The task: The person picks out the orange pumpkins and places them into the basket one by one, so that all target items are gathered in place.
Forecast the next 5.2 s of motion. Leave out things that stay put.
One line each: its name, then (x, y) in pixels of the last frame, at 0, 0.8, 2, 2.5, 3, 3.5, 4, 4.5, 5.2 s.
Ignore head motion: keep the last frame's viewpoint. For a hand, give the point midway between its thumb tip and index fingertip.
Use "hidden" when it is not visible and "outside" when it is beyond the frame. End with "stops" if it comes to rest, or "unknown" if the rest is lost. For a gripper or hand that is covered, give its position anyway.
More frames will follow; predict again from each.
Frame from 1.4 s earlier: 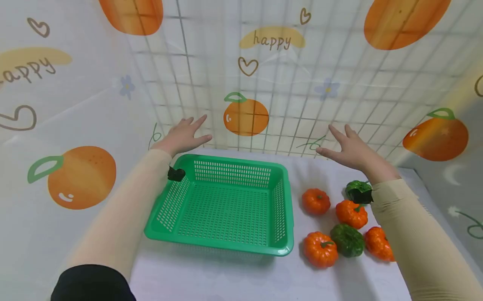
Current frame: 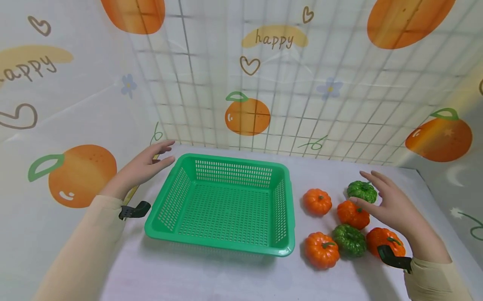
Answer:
orange pumpkin: (384, 243) (384, 243) (384, 243) (384, 242) (385, 241) (386, 225) (370, 203) (347, 183) (312, 168)
left hand: (174, 150) (166, 174) (166, 181) stops
right hand: (353, 186) (365, 213) (385, 234) (384, 237) (386, 237) (388, 221) (370, 200) (348, 182) (312, 168)

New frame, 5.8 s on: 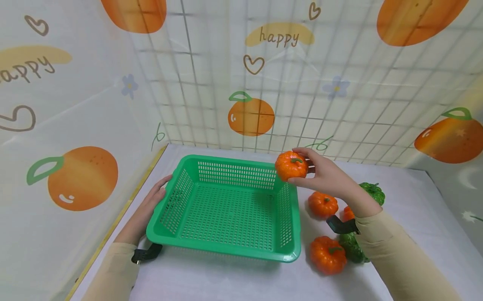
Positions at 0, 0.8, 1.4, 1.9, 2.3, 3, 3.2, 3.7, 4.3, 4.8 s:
orange pumpkin: (291, 166) (249, 170) (225, 183) (208, 198) (201, 205) (195, 221) (191, 223) stops
right hand: (289, 165) (246, 170) (223, 183) (207, 197) (200, 205) (194, 219) (190, 221) (188, 224) (199, 209) (226, 191)

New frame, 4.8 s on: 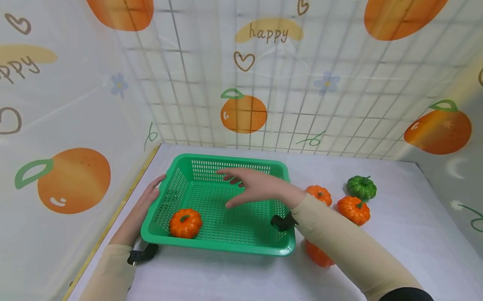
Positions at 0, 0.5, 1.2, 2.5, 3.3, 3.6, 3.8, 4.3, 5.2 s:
right hand: (219, 189) (253, 176) (291, 182) (331, 218) (329, 237) (320, 242) (318, 242) (316, 245) (311, 250)

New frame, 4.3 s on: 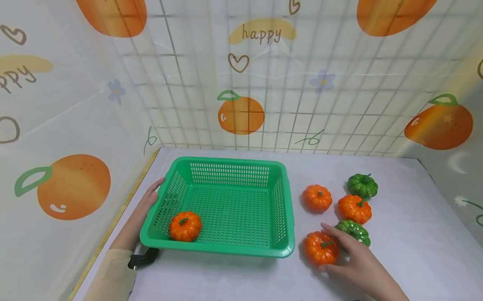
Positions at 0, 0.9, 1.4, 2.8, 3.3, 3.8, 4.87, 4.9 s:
orange pumpkin: (321, 248) (319, 250) (319, 245) (323, 199) (310, 184) (290, 174) (239, 172) (238, 172)
right hand: (316, 245) (312, 250) (313, 244) (318, 198) (304, 182) (283, 173) (234, 170) (232, 170)

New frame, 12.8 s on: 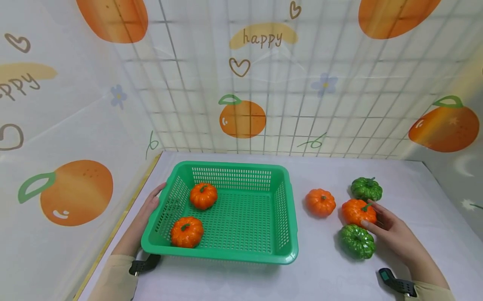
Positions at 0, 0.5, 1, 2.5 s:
orange pumpkin: (358, 213) (363, 212) (368, 207) (316, 176)
right hand: (363, 209) (367, 208) (373, 203) (318, 176)

